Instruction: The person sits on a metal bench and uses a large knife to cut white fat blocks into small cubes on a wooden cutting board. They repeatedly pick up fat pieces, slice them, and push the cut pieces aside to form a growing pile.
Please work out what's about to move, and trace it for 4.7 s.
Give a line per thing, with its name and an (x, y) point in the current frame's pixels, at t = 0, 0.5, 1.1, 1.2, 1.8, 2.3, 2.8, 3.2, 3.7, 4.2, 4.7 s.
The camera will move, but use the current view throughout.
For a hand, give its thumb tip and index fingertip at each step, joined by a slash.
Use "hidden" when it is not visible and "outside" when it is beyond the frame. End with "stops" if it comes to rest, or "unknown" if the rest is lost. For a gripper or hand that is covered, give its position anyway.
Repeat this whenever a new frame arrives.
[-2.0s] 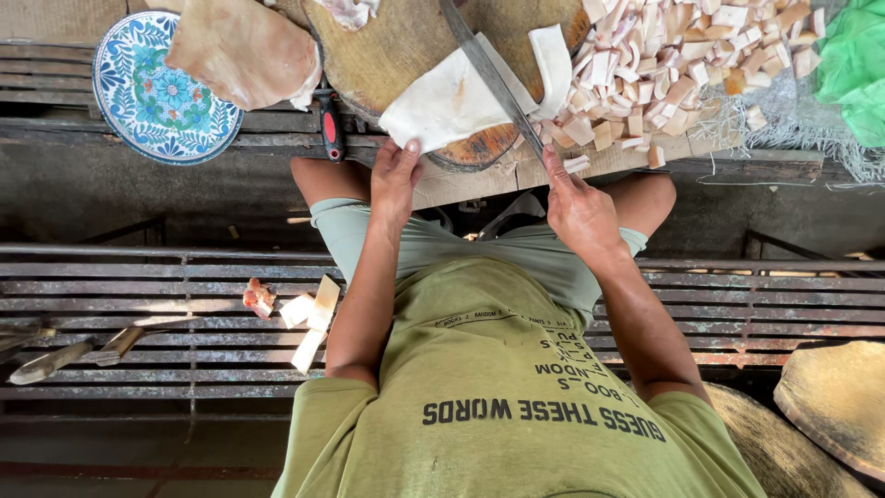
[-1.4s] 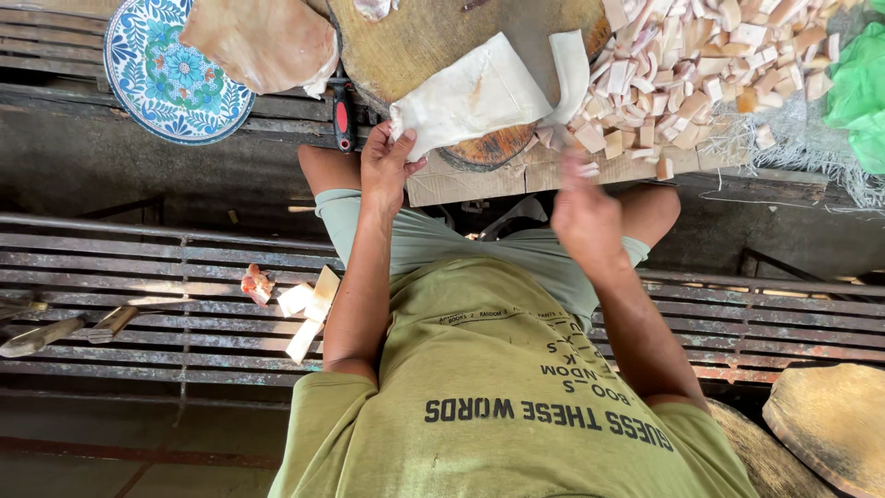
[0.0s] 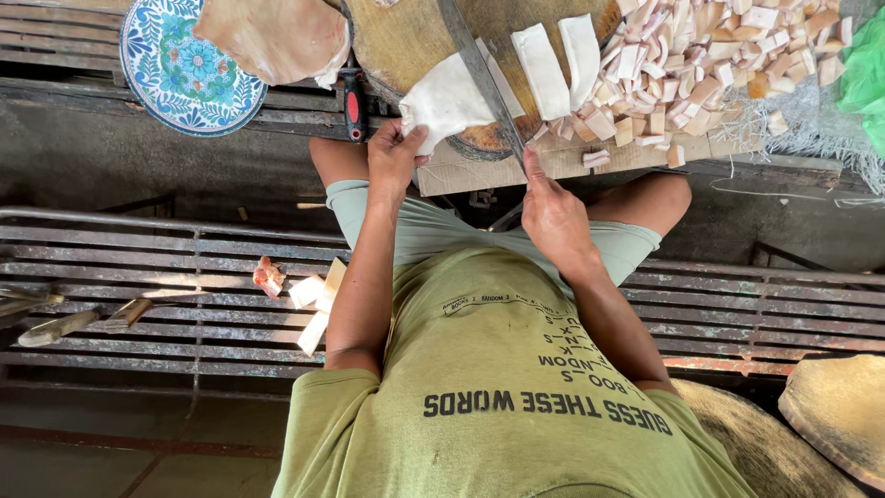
large machete knife: (487, 83) (493, 87) (511, 79) (482, 83) (487, 82) (499, 83) (659, 83) (479, 103) (635, 96) (653, 92) (664, 88)
white fat slab: (454, 97) (456, 101) (477, 91) (472, 90) (474, 86) (484, 85) (476, 85) (515, 84) (532, 56) (555, 54) (556, 58)
left hand: (422, 127)/(420, 125) (422, 130)/(423, 126) (443, 121)/(440, 118) (443, 122)/(439, 120) (444, 123)/(443, 121) (456, 116)/(447, 116) (448, 115)/(439, 116) (445, 118)/(441, 119) (453, 96)/(510, 14) (494, 80)/(610, 32) (515, 80)/(542, 46)
right hand: (532, 192)/(532, 142) (541, 195)/(540, 148) (543, 189)/(551, 143) (531, 197)/(534, 150) (535, 200)/(536, 156) (535, 195)/(540, 150) (601, 190)/(644, 164) (535, 207)/(535, 162) (608, 202)/(641, 161) (616, 202)/(652, 165) (618, 193)/(657, 158)

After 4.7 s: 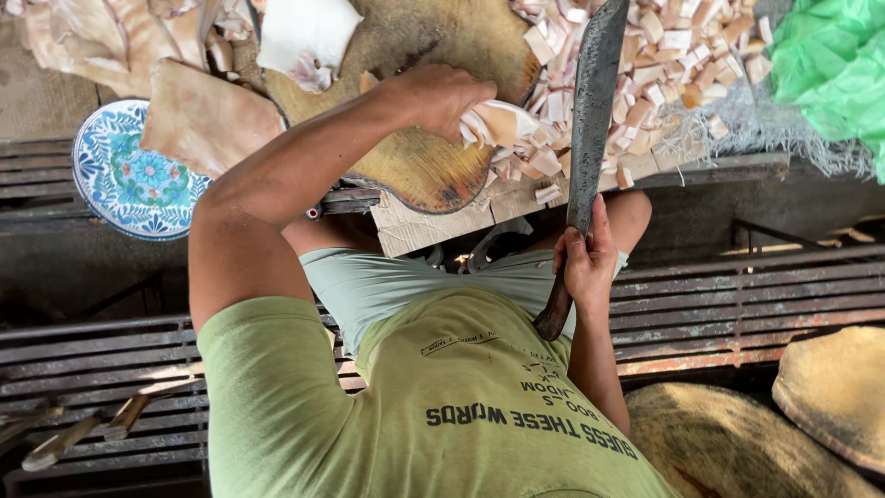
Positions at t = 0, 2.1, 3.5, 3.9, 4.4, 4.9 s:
large machete knife: (592, 131) (555, 131) (685, 140) (451, 153) (433, 144) (662, 141)
white fat slab with pink end: (307, 39) (409, 91) (398, 169) (387, 183) (405, 173) (399, 172)
left hand: (454, 149)/(472, 112) (370, 72)/(366, 46) (352, 198)/(353, 163) (347, 199)/(345, 166) (371, 185)/(366, 155) (369, 187)/(362, 155)
right hand: (572, 232)/(601, 194) (556, 235)/(573, 191) (588, 223)/(635, 208) (519, 242)/(510, 205) (505, 239)/(496, 203) (572, 243)/(616, 225)

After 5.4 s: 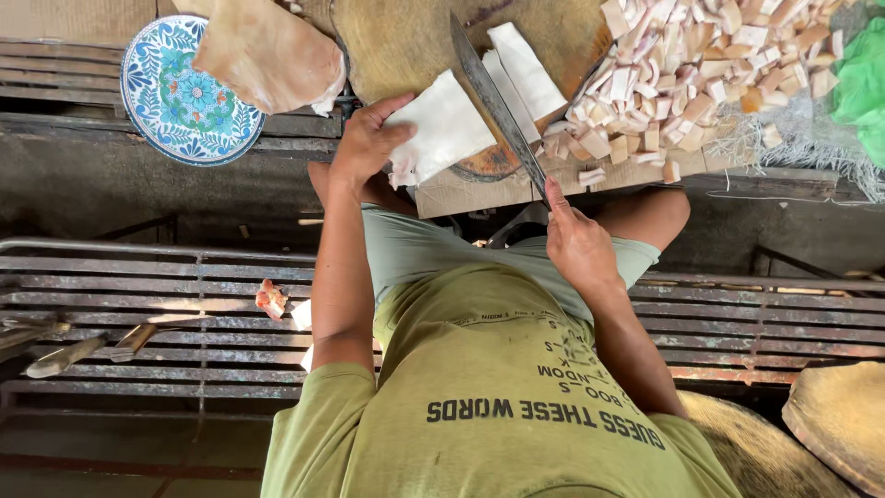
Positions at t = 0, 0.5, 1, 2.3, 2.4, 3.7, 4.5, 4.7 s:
large machete knife: (501, 108) (523, 83) (723, 85) (463, 100) (477, 91) (479, 92) (559, 82) (595, 86)
white fat slab with pink end: (442, 127) (475, 97) (469, 99) (461, 95) (461, 96) (470, 93) (512, 66) (530, 58)
left hand: (414, 128)/(413, 99) (431, 93)/(419, 72) (423, 94)/(420, 83) (415, 91)/(412, 84) (413, 91)/(411, 84) (418, 94)/(414, 93) (445, 97)/(477, 30) (458, 106)/(550, 27)
right hand: (557, 221)/(554, 179) (555, 194)/(561, 152) (616, 192)/(661, 159) (519, 205)/(516, 160) (533, 203)/(536, 158) (535, 205)/(539, 164) (566, 199)/(584, 161) (586, 199)/(608, 161)

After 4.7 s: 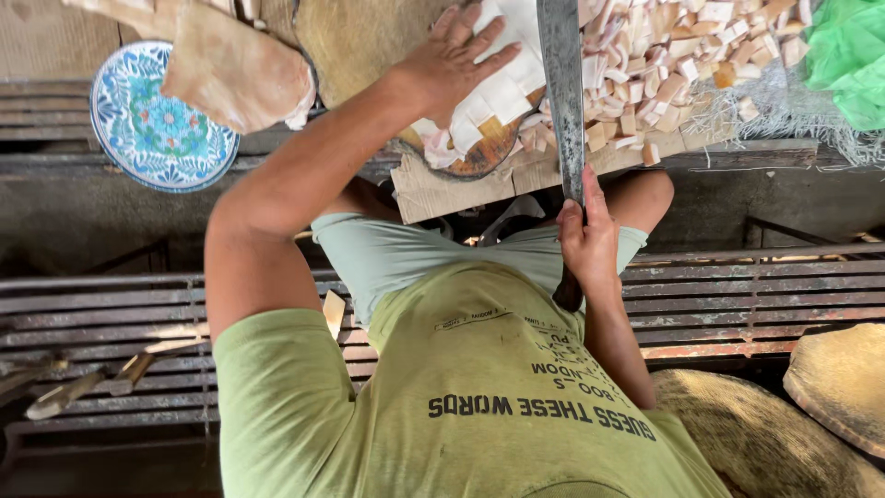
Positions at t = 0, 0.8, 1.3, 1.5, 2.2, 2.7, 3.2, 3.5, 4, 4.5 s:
large machete knife: (564, 97) (595, 92) (589, 96) (583, 96) (603, 105) (582, 106) (537, 99) (508, 83) (496, 118) (622, 108)
white fat slab with pink end: (498, 76) (533, 25) (506, 14) outside outside outside hidden hidden hidden hidden
small pinkish fat scrap: (440, 144) (440, 144) (440, 144) (440, 144) (440, 144) (461, 29) (439, 92) (427, 112) (428, 121) (471, 131)
left hand: (434, 130)/(514, 45) (480, 24)/outside (481, 9)/outside outside (492, 18)/outside (476, 54)/(439, 16) (421, 120)/(419, 84) (406, 139)/(408, 105) (416, 154)/(411, 120) (454, 163)/(452, 130)
right hand: (570, 206)/(586, 167) (580, 200)/(605, 164) (576, 203)/(601, 165) (573, 204)/(597, 167) (584, 210)/(612, 173) (574, 213)/(594, 176) (573, 200)/(579, 161) (572, 175)/(569, 137) (576, 197)/(562, 161) (613, 211)/(641, 176)

